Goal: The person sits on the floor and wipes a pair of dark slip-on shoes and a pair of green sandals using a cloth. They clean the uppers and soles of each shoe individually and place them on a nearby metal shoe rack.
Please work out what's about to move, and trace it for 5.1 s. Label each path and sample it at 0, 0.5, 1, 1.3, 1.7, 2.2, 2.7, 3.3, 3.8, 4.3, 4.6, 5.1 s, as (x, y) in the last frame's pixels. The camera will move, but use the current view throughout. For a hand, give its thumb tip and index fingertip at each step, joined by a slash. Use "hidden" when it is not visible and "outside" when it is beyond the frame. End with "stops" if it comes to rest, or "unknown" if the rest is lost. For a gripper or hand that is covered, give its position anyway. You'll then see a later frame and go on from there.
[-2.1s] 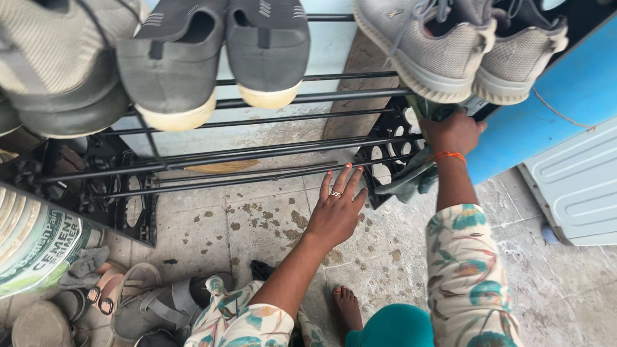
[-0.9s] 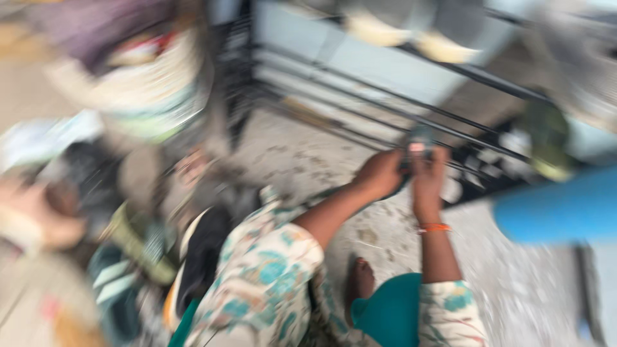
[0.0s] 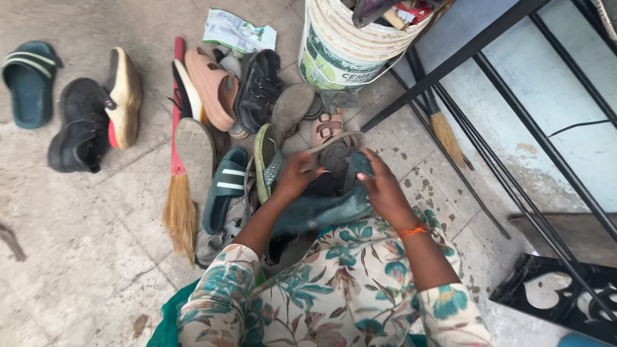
green sandal with patterned strap: (267, 162) (267, 162) (271, 157) (336, 132) (601, 189) outside (610, 269) (603, 281) (603, 272) (600, 277) (581, 290) (585, 285)
dark teal cloth: (333, 204) (358, 198) (369, 191) (407, 182) (547, 232) (552, 325) (544, 294) (549, 306) (531, 322) (547, 257) (516, 307) (538, 302)
left hand: (314, 174)/(304, 157) (270, 180)/(247, 162) (271, 161)/(256, 159) (328, 138)/(326, 127) (533, 212)/(563, 168) (542, 264)/(584, 239) (542, 258)/(580, 250) (540, 261)/(561, 262) (537, 260)/(564, 262) (524, 261)/(544, 262) (528, 274)/(548, 272) (531, 262)/(553, 263)
right hand: (359, 176)/(366, 148) (376, 184)/(389, 165) (384, 179)/(395, 157) (425, 162)/(443, 155) (600, 223)/outside (606, 289)/outside (603, 292)/outside (609, 294)/outside (575, 272)/(589, 268) (556, 262)/(573, 252) (596, 293)/(612, 287) (599, 290)/(613, 288)

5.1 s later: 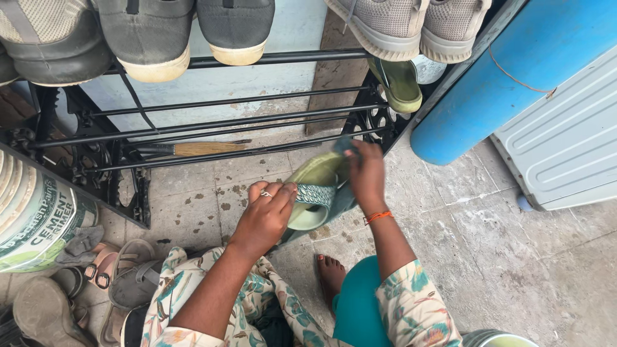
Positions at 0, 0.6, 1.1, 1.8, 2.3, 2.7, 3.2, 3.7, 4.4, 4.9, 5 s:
green sandal with patterned strap: (313, 185) (314, 180) (309, 174) (284, 171) (284, 174) (290, 173) (281, 166) (290, 161) (278, 160) (284, 157) (284, 161)
dark teal cloth: (341, 198) (342, 222) (323, 213) (322, 209) (319, 225) (327, 209) (294, 234) (288, 244) (287, 249) (285, 246) (293, 245)
left hand: (288, 204)/(295, 190) (291, 204)/(297, 188) (292, 201)/(298, 186) (254, 187)/(264, 172) (257, 185)/(263, 169) (262, 184)/(266, 169) (255, 180)/(259, 163) (268, 179)/(272, 163) (251, 177)/(255, 159) (256, 181)/(261, 160) (263, 185)/(267, 163)
right hand: (348, 152)/(351, 141) (348, 164)/(343, 155) (330, 165)/(325, 155) (315, 176)/(318, 165) (316, 177)/(319, 167) (324, 164)/(327, 159) (302, 171)/(305, 161) (297, 167)/(298, 159) (284, 191)/(279, 171) (290, 182)/(289, 166) (296, 175)/(298, 160)

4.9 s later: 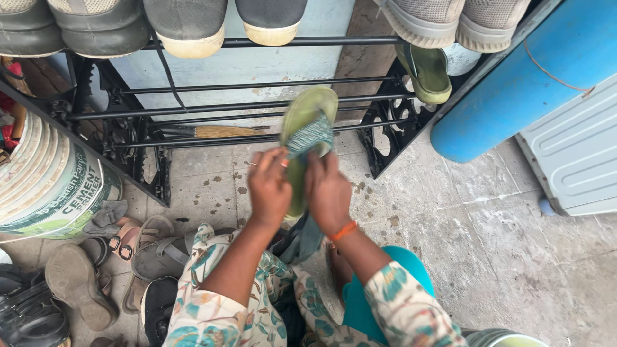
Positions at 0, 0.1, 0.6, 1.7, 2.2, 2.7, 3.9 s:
green sandal with patterned strap: (307, 147) (306, 150) (311, 154) (273, 144) (282, 150) (294, 161) (306, 181)
dark teal cloth: (302, 234) (309, 234) (306, 247) (312, 242) (300, 201) (326, 170) (325, 203)
left hand: (277, 169)/(284, 148) (284, 173)/(290, 151) (285, 175)/(293, 155) (247, 154)/(247, 139) (259, 159)/(261, 147) (272, 165)/(274, 154) (316, 202)/(309, 174)
right hand: (311, 171)/(311, 156) (317, 165)/(319, 151) (313, 172)/(315, 164) (324, 199)/(313, 184) (290, 204)/(304, 187) (301, 176)/(325, 159) (329, 153)/(326, 149)

